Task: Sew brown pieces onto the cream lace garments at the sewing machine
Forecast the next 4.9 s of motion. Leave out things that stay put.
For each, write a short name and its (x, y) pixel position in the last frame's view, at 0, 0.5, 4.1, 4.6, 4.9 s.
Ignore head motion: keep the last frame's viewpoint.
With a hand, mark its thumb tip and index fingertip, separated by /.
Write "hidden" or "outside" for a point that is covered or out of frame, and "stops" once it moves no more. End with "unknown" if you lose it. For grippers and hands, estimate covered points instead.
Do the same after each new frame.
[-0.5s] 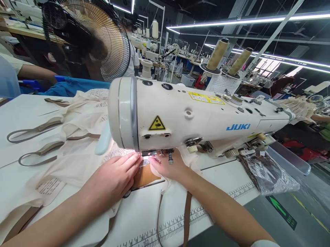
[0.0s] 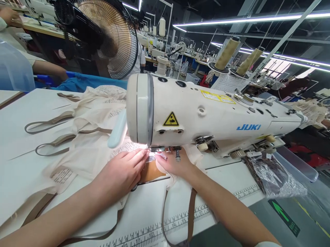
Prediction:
cream lace bra with brown straps: (123, 151) (122, 151) (118, 145) stops

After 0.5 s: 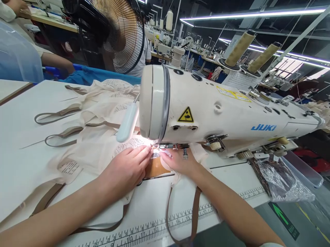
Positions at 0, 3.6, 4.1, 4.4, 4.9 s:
cream lace bra with brown straps: (129, 145) (126, 139) stops
cream lace bra with brown straps: hidden hidden hidden outside (154, 154)

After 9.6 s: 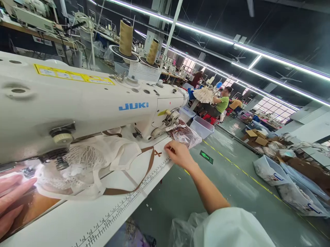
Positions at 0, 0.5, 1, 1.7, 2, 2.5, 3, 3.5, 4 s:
cream lace bra with brown straps: hidden hidden hidden outside outside (6, 179) (0, 182) outside outside
small brown ribbon bow: (158, 154) (156, 151) (163, 149) (31, 177) (30, 180) (39, 177) (36, 177) hidden hidden
right hand: (166, 149)/(162, 150) (159, 155)/(159, 154) (164, 151)/(163, 153) (39, 177)/(42, 180) (42, 175)/(48, 181) (47, 173)/(50, 178) (47, 170)/(45, 174) (45, 168)/(43, 175) (44, 169)/(34, 171)

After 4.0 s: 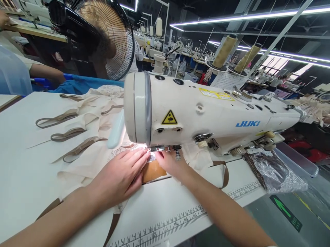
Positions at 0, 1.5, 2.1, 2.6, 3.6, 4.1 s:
left hand: (142, 170)/(152, 156) (141, 168)/(153, 155) (141, 167)/(153, 156) (140, 167)/(151, 156) (137, 162)/(148, 156) (137, 162)/(148, 156)

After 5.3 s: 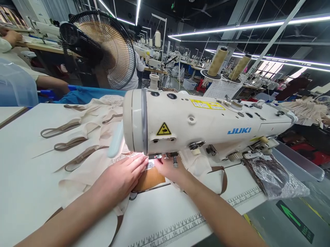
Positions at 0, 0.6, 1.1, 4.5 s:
cream lace bra with brown straps: (141, 155) (142, 155) (142, 155) (99, 152)
left hand: (136, 170)/(147, 164) (135, 175)/(150, 165) (135, 175)/(149, 164) outside/(57, 207)
right hand: (156, 156)/(153, 156) (158, 160)/(154, 160) (160, 161)/(154, 160) (154, 213)/(155, 210)

